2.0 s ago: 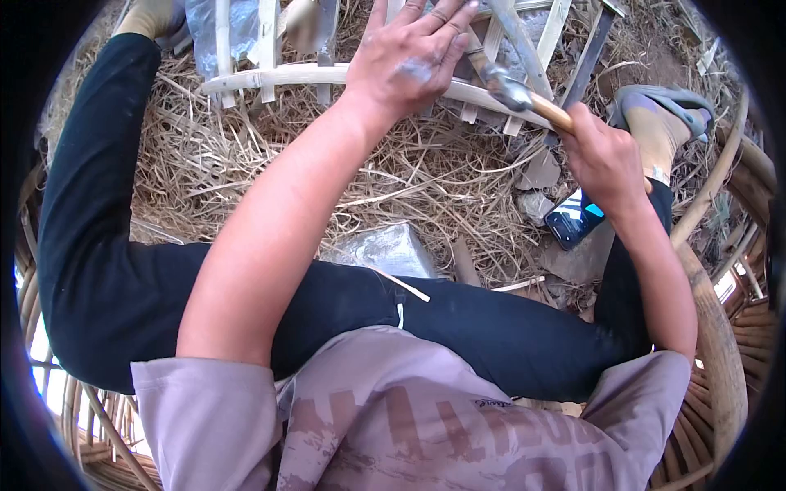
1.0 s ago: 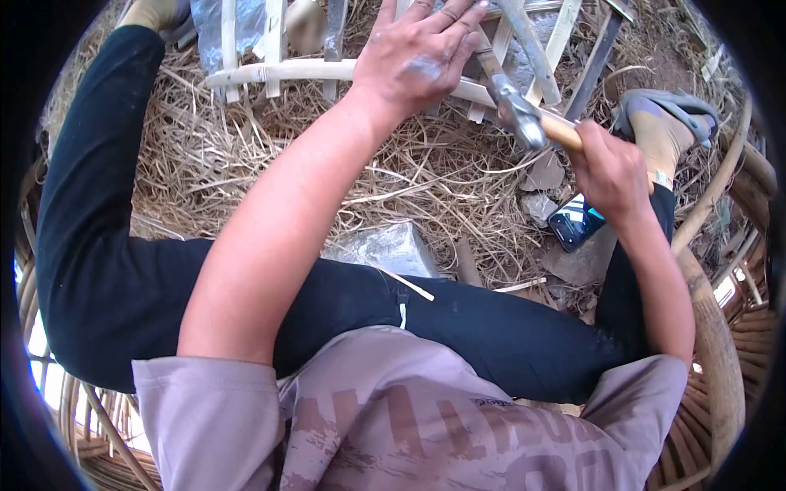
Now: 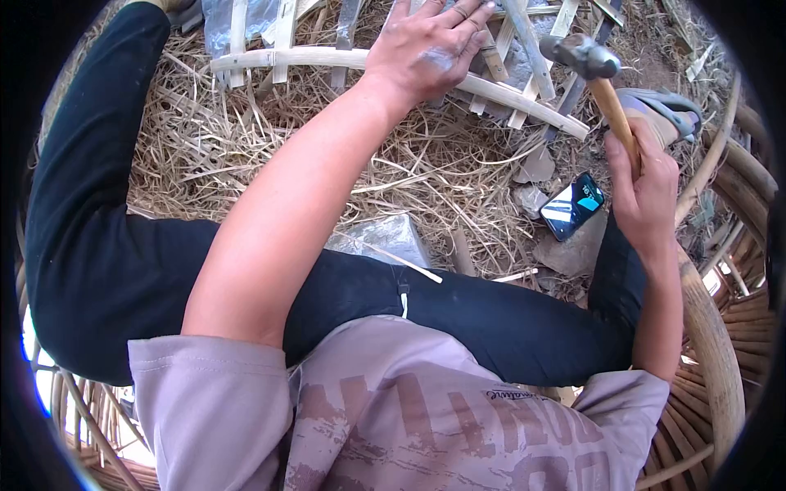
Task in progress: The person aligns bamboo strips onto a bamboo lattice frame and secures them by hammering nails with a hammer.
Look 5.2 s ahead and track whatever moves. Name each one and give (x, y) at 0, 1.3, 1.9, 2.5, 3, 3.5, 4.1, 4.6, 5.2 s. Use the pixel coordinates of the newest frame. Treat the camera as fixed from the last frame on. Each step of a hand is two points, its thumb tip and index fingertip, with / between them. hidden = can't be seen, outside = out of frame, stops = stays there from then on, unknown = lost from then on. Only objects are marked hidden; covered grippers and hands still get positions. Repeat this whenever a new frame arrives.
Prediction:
ball-peen hammer with wooden handle: (608, 103) (532, 151) (542, 165) (549, 176) (547, 172) (565, 147) (555, 156) (544, 122) (546, 114)
bamboo lattice frame: (364, 22) (366, 20) (365, 24) (363, 29) (360, 36) (362, 30) (393, 14) (405, 9) (407, 11)
right hand: (608, 139)/(612, 125) (509, 170)/(510, 181) (512, 174)/(515, 178) (514, 169)/(514, 172) (512, 169)/(512, 173) (549, 166)/(561, 161) (579, 147)/(590, 142) (579, 127)/(581, 119) (582, 130)/(586, 126)

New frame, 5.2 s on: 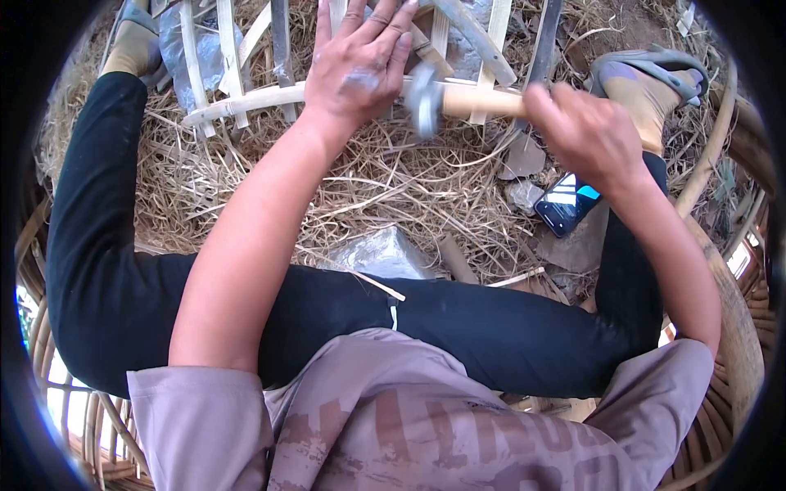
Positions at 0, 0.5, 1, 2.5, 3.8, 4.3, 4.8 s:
ball-peen hammer with wooden handle: (494, 103) (503, 102) (506, 94) (494, 120) (502, 101) (513, 108) (529, 138)
right hand: (543, 112)/(543, 107) (545, 109)/(557, 108) (536, 104)/(552, 95) (535, 120)/(540, 111) (532, 120)/(548, 111) (537, 115)/(543, 104) (530, 124)/(542, 109)

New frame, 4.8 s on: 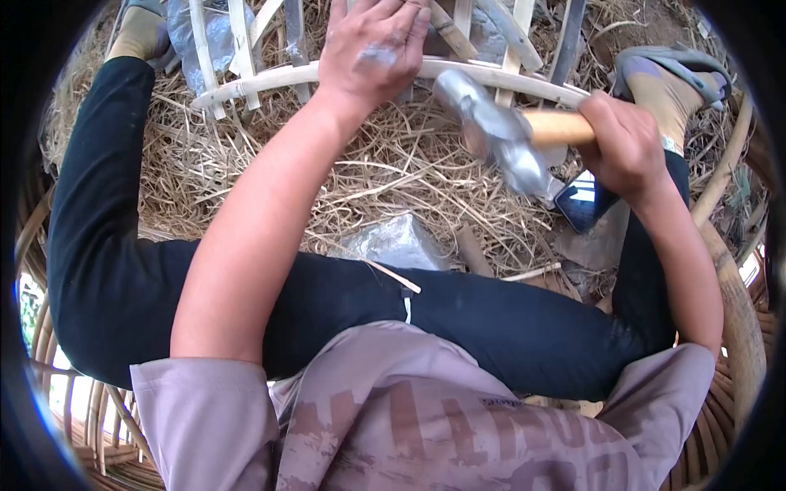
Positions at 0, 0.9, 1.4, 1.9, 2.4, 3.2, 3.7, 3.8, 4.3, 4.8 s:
ball-peen hammer with wooden handle: (556, 128) (682, 92) (693, 180) (690, 180) (695, 192) (719, 202) (717, 180) (719, 183) (715, 178) (719, 159)
bamboo lattice frame: (329, 27) outside outside outside outside hidden hidden hidden hidden hidden
left hand: (426, 9)/outside (427, 11)/outside (424, 19)/outside (457, 29)/(464, 3) (453, 90)/(473, 45) outside unknown
right hand: (557, 113)/(571, 98) (682, 94)/(672, 83) (704, 86)/(686, 94) (689, 81)/(675, 93) (705, 91)/(689, 97) unknown

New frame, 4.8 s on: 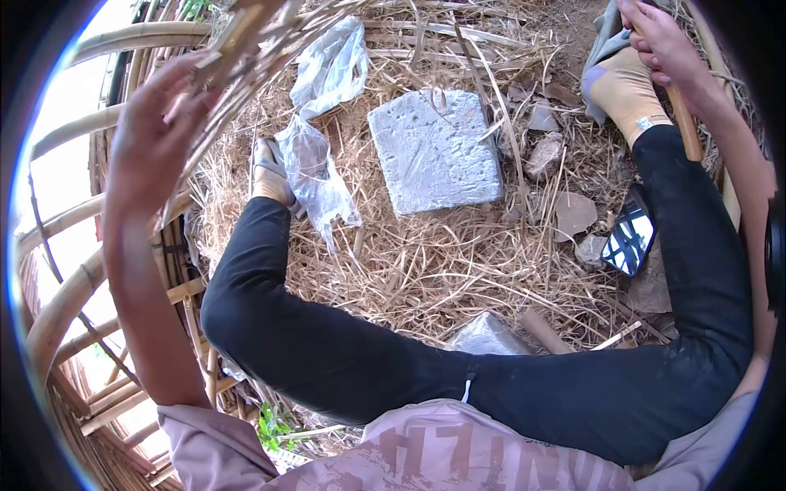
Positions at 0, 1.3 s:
ball-peen hammer with wooden handle: (669, 80) (600, 30)
bamboo lattice frame: (255, 43) (367, 113)
left hand: (205, 94)/(197, 63) (450, 151)/(423, 123)
right hand: outside/(628, 17) (580, 9)/(594, 42)

